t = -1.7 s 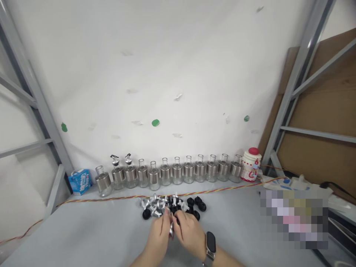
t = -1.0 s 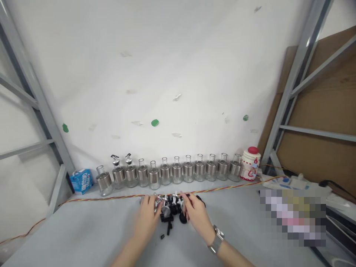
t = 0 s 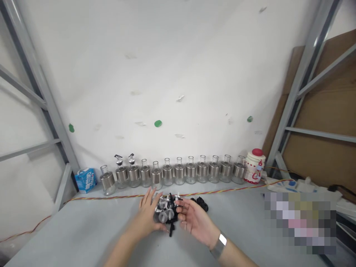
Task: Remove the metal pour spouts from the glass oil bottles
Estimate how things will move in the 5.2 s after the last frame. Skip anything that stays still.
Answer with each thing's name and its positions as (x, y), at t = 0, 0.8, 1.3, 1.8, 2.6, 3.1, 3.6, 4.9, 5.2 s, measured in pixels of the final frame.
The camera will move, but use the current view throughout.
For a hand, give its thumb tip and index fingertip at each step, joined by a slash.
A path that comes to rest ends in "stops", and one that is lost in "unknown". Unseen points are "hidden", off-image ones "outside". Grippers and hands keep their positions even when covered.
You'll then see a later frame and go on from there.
glass oil bottle with steel sleeve: (134, 175) (134, 175) (134, 175) (134, 175) (133, 173) (132, 176) (134, 184) (157, 202) (156, 202)
metal pour spout: (132, 159) (132, 159) (132, 159) (132, 159) (130, 160) (130, 162) (114, 168) (179, 228) (178, 225)
left hand: (163, 228)/(161, 193) (174, 221)/(168, 195) (148, 190)/(145, 181) (135, 169)/(128, 164) (138, 173)/(128, 168) (138, 177)/(128, 175) (133, 177)/(133, 174) (168, 209)/(174, 209) (163, 206)/(171, 203)
right hand: (183, 198)/(177, 202) (184, 198)/(179, 202) (184, 218)/(178, 208) (184, 222)/(176, 211) (185, 222)/(175, 211) (185, 222)/(175, 211) (184, 217)/(177, 207) unknown

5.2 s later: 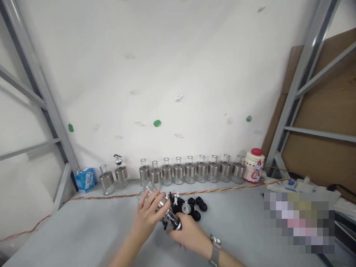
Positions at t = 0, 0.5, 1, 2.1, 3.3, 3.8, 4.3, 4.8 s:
metal pour spout: (177, 224) (176, 219) (178, 224) (175, 220) (177, 216) (174, 223) (177, 216) (176, 213)
left hand: (162, 205)/(170, 203) (159, 202)/(167, 199) (159, 202)/(166, 199) (158, 200)/(165, 198) (154, 201)/(164, 195) (158, 201)/(164, 201) (155, 199)/(164, 195) (153, 199)/(163, 194)
right hand: (171, 229)/(172, 227) (170, 226)/(168, 224) (172, 219)/(167, 223) (171, 220)/(168, 223) (172, 217)/(171, 207) (168, 226)/(167, 229) (170, 221)/(173, 221) (176, 217)/(172, 207)

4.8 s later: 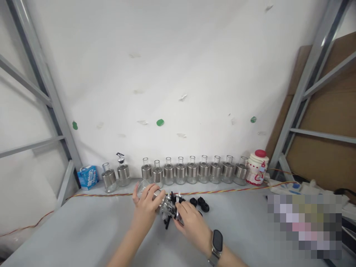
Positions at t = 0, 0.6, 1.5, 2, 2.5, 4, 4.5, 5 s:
glass oil bottle with steel sleeve: (154, 197) (151, 195) (131, 187) (127, 184) (131, 180) (135, 175) stops
metal pour spout: (178, 213) (180, 215) (179, 218) (177, 221) (176, 222) (179, 216) (175, 217) (178, 220)
left hand: (155, 198)/(165, 194) (158, 196)/(165, 194) (140, 187)/(132, 180) (136, 184)/(127, 181) (136, 185)/(129, 179) (162, 199)/(164, 199) (171, 208)/(170, 215) (176, 215)/(176, 220)
right hand: (177, 217)/(174, 207) (171, 218)/(176, 225) (176, 220)/(173, 211) (175, 224)/(171, 213) (175, 226)/(170, 215) (174, 220)/(174, 198) (171, 228)/(168, 221) (173, 236)/(171, 231)

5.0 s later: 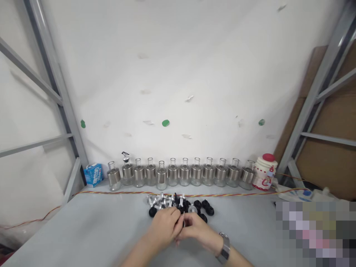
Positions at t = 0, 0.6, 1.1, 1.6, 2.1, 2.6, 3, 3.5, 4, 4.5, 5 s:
metal pour spout: (182, 222) (181, 220) (183, 224) (183, 223) (180, 223) (181, 222) (179, 218) (187, 207) (186, 216) (181, 211) (176, 204)
black plastic screw cap: hidden hidden hidden hidden hidden hidden (168, 212) (167, 204) hidden hidden hidden
left hand: (181, 217)/(180, 222) (176, 207)/(178, 216) (178, 210)/(178, 218) (179, 214)/(178, 219) (176, 205)/(177, 219) (176, 208)/(176, 217) (168, 199)/(169, 213) (170, 201)/(166, 203) (185, 223)/(187, 203) (184, 212)/(186, 205) (174, 201)/(177, 207)
right hand: (177, 238)/(175, 233) (181, 227)/(174, 218) (178, 230)/(175, 228) (178, 236)/(173, 229) (181, 227)/(175, 220) (176, 227)/(174, 229) (180, 224)/(176, 212) (183, 208)/(183, 201) (184, 203)/(179, 202) (186, 202)/(178, 206) (191, 196)/(182, 199)

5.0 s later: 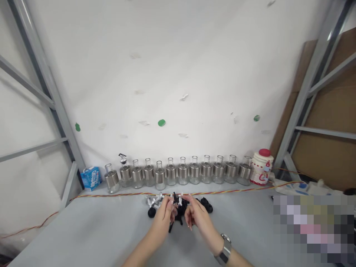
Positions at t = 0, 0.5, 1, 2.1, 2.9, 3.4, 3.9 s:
metal pour spout: (175, 203) (172, 209) (176, 215) (157, 197) (177, 211) (178, 216) (180, 214)
left hand: (172, 201)/(176, 207) (170, 197)/(173, 204) (177, 203)/(174, 216) (155, 185)/(160, 197) (175, 204)/(182, 208) (178, 205)/(185, 214) (180, 206)/(185, 217)
right hand: (189, 195)/(180, 198) (177, 211)/(181, 212) (174, 220)/(182, 224) (183, 212)/(184, 217) (180, 220)/(176, 201) (181, 212)/(178, 208) (185, 207)/(182, 207)

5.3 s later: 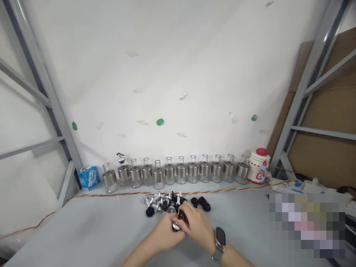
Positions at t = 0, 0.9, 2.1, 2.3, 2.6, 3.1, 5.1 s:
metal pour spout: (176, 225) (179, 229) (181, 231) (170, 214) (158, 200) (159, 198) hidden
glass oil bottle with steel sleeve and spout: (123, 174) (123, 174) (123, 174) (123, 174) (123, 174) (123, 174) (120, 167)
translucent spout insert with black tube: (181, 215) (183, 218) (190, 207) stops
left hand: (181, 231)/(183, 232) (184, 238)/(182, 237) (181, 236)/(179, 238) (174, 213)/(172, 220) (163, 198)/(159, 196) (162, 198)/(159, 190) (116, 156)/(107, 150)
right hand: (176, 218)/(179, 215) (181, 219)/(181, 219) (195, 201)/(189, 216) (196, 193)/(191, 204) (181, 209)/(177, 213) (179, 220)/(174, 223) unknown

